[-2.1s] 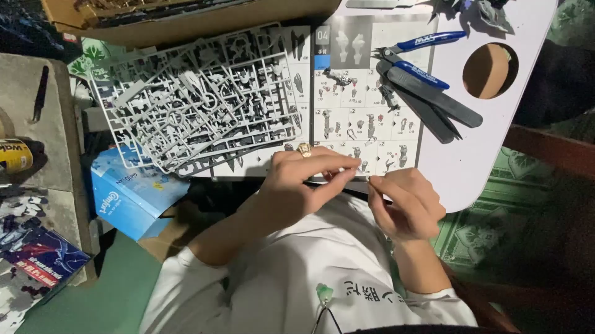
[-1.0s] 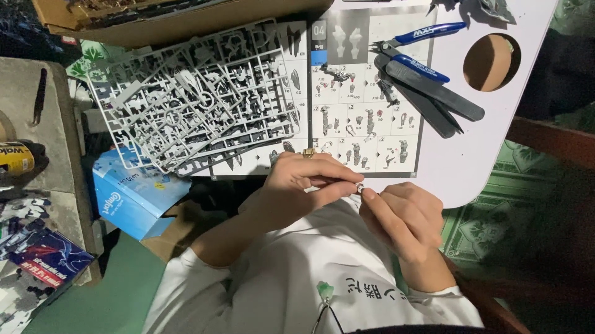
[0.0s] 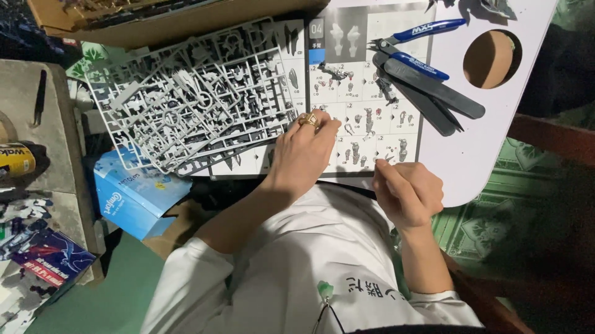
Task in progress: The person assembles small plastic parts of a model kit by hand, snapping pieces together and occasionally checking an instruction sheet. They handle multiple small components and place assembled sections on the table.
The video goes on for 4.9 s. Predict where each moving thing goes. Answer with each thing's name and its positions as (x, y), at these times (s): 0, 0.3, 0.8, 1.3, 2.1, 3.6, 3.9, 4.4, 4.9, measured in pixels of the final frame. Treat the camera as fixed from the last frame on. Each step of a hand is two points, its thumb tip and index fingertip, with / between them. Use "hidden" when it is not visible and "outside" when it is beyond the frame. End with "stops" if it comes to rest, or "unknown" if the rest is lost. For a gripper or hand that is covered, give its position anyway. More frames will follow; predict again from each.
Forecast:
small grey-white model subassembly: (377, 161) (376, 158) (379, 173) (368, 188) (365, 193) (365, 189) (367, 186) (364, 182) (368, 187)
tiny white plastic part: (349, 127) (348, 131) (365, 146) (362, 188) (356, 209) hidden hidden hidden hidden
left hand: (334, 128)/(336, 125) (349, 131)/(345, 119) (355, 152)/(361, 147) (356, 191)/(364, 179) (359, 200)/(371, 188) (354, 189)/(361, 190) (359, 192)/(367, 190) (359, 186)/(364, 181) (359, 196)/(366, 191)
right hand: (383, 163)/(377, 161) (384, 157)/(376, 160) (382, 177)/(379, 175) (379, 183)/(373, 189) (373, 187)/(368, 195) (362, 183)/(366, 180) (365, 184)/(368, 180) (369, 181)/(363, 177) (374, 187)/(367, 179)

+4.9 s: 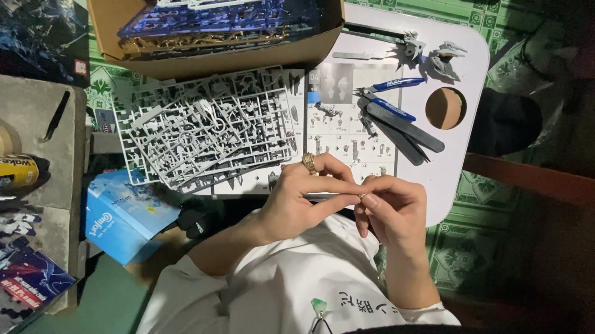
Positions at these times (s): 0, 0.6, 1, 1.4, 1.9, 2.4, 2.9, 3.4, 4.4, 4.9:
small grey-white model subassembly: (362, 196) (360, 194) (359, 197) (360, 195) (359, 192) (361, 191) (362, 191) (366, 188) (371, 188) (375, 193)
left hand: (356, 201)/(362, 194) (352, 197)/(358, 190) (350, 198)/(357, 194) (353, 195)/(358, 191) (354, 195)/(358, 190) (356, 194)/(361, 191) (357, 195)/(359, 191) (358, 188)/(363, 182) (359, 189)/(370, 188) (366, 202)/(374, 199)
right hand: (366, 198)/(359, 192) (357, 198)/(356, 193) (354, 195)/(352, 193) (359, 192)/(358, 193) (358, 192)/(359, 192) (360, 192)/(366, 190) (360, 196)/(363, 192) (368, 193)/(365, 191) (375, 186)/(373, 183) (371, 188)/(367, 189)

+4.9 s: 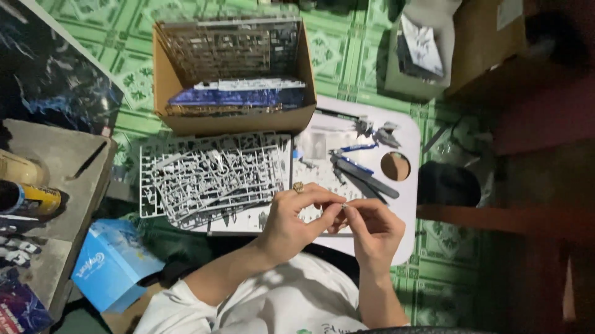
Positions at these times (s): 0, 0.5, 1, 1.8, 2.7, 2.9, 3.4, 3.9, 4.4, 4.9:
small grey-white model subassembly: (345, 205) (356, 201) (299, 179) (261, 199) (257, 194) (259, 195) (290, 195) (311, 203) stops
tiny light grey armor piece: hidden hidden hidden hidden hidden hidden (305, 200) (315, 202) stops
left hand: (339, 208)/(343, 204) (349, 210)/(352, 200) (297, 183)/(301, 178) (260, 204)/(262, 196) (255, 199)/(255, 192) (256, 201)/(257, 192) (287, 199)/(286, 192) (304, 206)/(305, 197) (308, 207)/(308, 201) (309, 208)/(309, 199)
right hand: (343, 206)/(341, 208) (356, 210)/(360, 206) (345, 196)/(343, 195) (293, 185)/(285, 181) (280, 183)/(278, 183) (280, 181)/(277, 184) (310, 199)/(312, 199) (315, 209)/(320, 208) stops

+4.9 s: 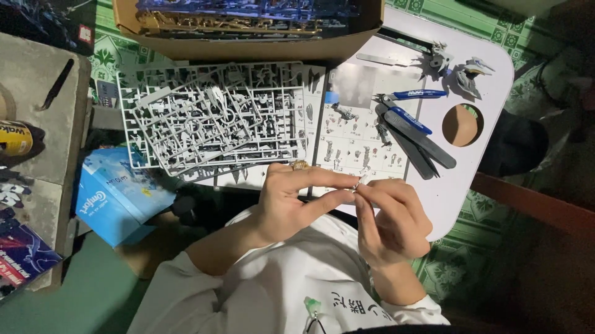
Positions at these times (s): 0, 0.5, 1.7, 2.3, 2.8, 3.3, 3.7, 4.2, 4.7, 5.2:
small grey-white model subassembly: (355, 188) (356, 181) (366, 190) (359, 196) (365, 196) (368, 199) (371, 205) (371, 203) (369, 206) (381, 228)
left hand: (351, 194)/(354, 185) (348, 186)/(351, 178) (358, 194)/(363, 187) (356, 198)/(358, 194) (356, 197)/(364, 196) (365, 208)/(373, 197) (365, 211)/(374, 205) (364, 207)/(375, 205) (361, 215)/(369, 206) (371, 235)/(385, 223)
right hand: (358, 185)/(363, 187) (369, 190)/(375, 182) (362, 195)/(365, 193) (356, 197)/(356, 195) (359, 195)/(362, 194) (366, 204)/(359, 200) (367, 208)/(357, 200) (365, 205)/(360, 199) (371, 208)/(364, 209) (391, 235)/(384, 218)

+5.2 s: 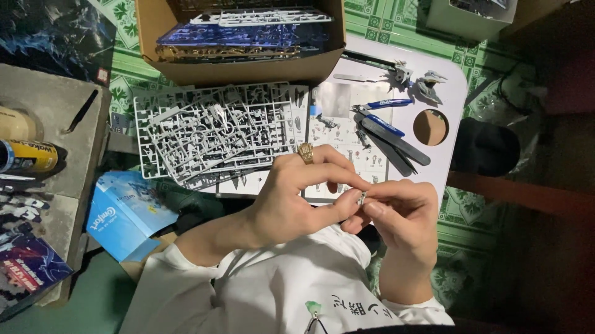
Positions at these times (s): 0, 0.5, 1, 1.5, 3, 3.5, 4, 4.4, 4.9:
small grey-white model subassembly: (362, 198) (369, 196) (367, 195) (373, 184) (440, 18) (434, 8) (432, 9) (430, 7) outside
left hand: (352, 200)/(362, 187) (361, 201)/(371, 188) (354, 200)/(372, 188) (362, 195)/(372, 182) (431, 15)/outside (429, 6)/outside (429, 14)/outside (427, 15)/outside outside
right hand: (373, 208)/(365, 193) (375, 206)/(371, 193) (372, 198)/(367, 188) (371, 192)/(372, 183) (440, 34)/(418, 35) (436, 25)/(412, 31) (431, 28)/(422, 25) (432, 24)/(425, 18) (434, 2)/(416, 12)

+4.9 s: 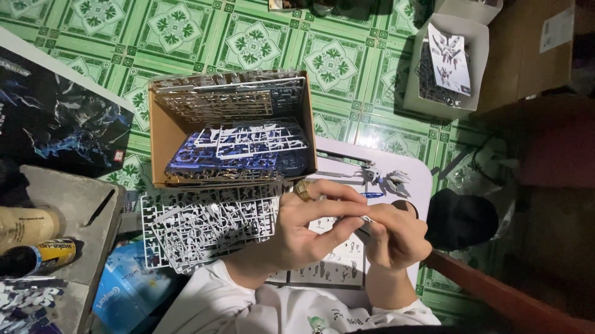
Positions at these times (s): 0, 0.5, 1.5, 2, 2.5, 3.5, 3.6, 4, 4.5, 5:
left hand: (363, 219)/(367, 214) (360, 222)/(367, 217) (365, 215)/(369, 208) (359, 219)/(370, 210) (361, 222)/(368, 212) (354, 223)/(375, 205) (355, 222)/(377, 206) (357, 224)/(377, 208) (353, 224)/(372, 205) (357, 224)/(371, 199)
right hand: (370, 217)/(360, 214) (361, 216)/(355, 213) (370, 215)/(358, 214) (373, 222)/(359, 223) (369, 229)/(380, 218) (366, 221)/(382, 211) (368, 222)/(383, 212) (369, 221)/(382, 214) (369, 221)/(380, 211) (368, 223)/(380, 209)

